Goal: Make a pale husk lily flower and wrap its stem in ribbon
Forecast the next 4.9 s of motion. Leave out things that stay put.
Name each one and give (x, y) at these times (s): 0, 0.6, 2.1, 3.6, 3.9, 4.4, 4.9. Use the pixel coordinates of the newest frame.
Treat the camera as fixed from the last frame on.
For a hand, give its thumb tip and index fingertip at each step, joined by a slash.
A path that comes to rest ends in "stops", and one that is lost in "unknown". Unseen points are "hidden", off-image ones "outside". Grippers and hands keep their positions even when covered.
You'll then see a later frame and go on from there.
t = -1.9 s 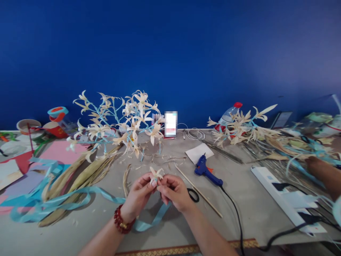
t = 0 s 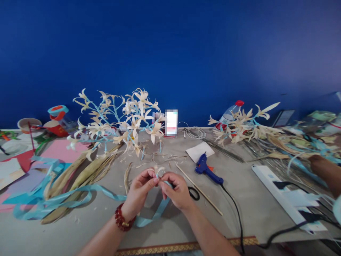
pale husk lily flower: (159, 173) (156, 171) (155, 172) (153, 173) (152, 172) (155, 172) (151, 170)
long light blue ribbon: (157, 215) (159, 217) (161, 221) stops

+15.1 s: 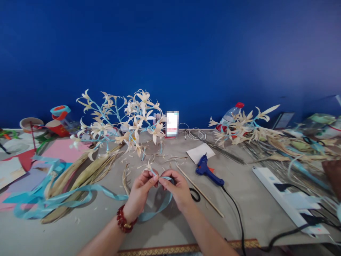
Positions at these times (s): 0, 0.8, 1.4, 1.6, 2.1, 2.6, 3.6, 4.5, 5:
pale husk lily flower: (150, 169) (150, 169) (147, 173) (147, 174) (146, 175) (146, 178) (149, 182) stops
long light blue ribbon: (162, 208) (162, 207) (160, 208) (159, 209) (158, 209) (160, 207) (167, 214) (165, 219) (165, 219)
blue hot glue gun: (206, 170) (206, 170) (206, 170) (206, 170) (206, 170) (206, 170) (206, 170) (207, 170) (227, 159)
left hand: (157, 176)/(157, 177) (157, 175)/(157, 176) (157, 179)/(156, 176) (156, 179)/(156, 176) (158, 181)/(157, 181) (158, 181)/(158, 180) (160, 183)/(162, 185) (158, 181)/(159, 181) (159, 181)/(159, 182)
right hand: (160, 178)/(163, 180) (160, 178)/(163, 182) (162, 191)/(155, 186) (162, 193)/(155, 187) (161, 199)/(155, 194) (165, 197)/(160, 191) (173, 204)/(166, 198) (212, 176)/(211, 168) (221, 161)/(220, 164)

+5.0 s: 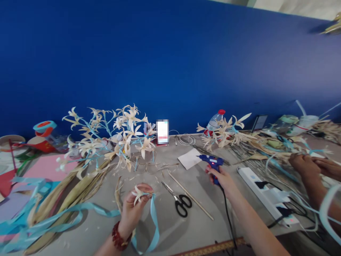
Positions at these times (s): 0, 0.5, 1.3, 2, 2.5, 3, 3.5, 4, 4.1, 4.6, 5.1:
pale husk lily flower: (140, 194) (137, 193) (137, 193) (137, 191) (136, 190) (136, 189) (136, 188) (137, 186) stops
long light blue ribbon: (157, 231) (155, 232) (154, 234) (153, 234) (153, 233) (153, 234) (153, 234) (152, 236) (151, 236) (151, 236) (152, 239)
blue hot glue gun: (213, 164) (185, 212) (176, 211) (175, 211) (173, 212) (173, 213) (173, 213) (178, 211) (183, 207) (194, 176) (194, 177)
left hand: (150, 193)/(151, 194) (148, 191)/(148, 192) (148, 192)/(149, 191) (147, 191)/(148, 190) (147, 190)/(149, 191) (147, 190)/(148, 190) stops
right hand: (207, 166)/(207, 169) (183, 223)/(184, 204) (176, 218)/(175, 209) (176, 216)/(175, 210) (177, 218)/(175, 213) (177, 218)/(174, 212) (178, 218)/(175, 209) (182, 216)/(179, 206) (185, 212)/(183, 203) (198, 180)/(199, 172) (155, 200)/(150, 198)

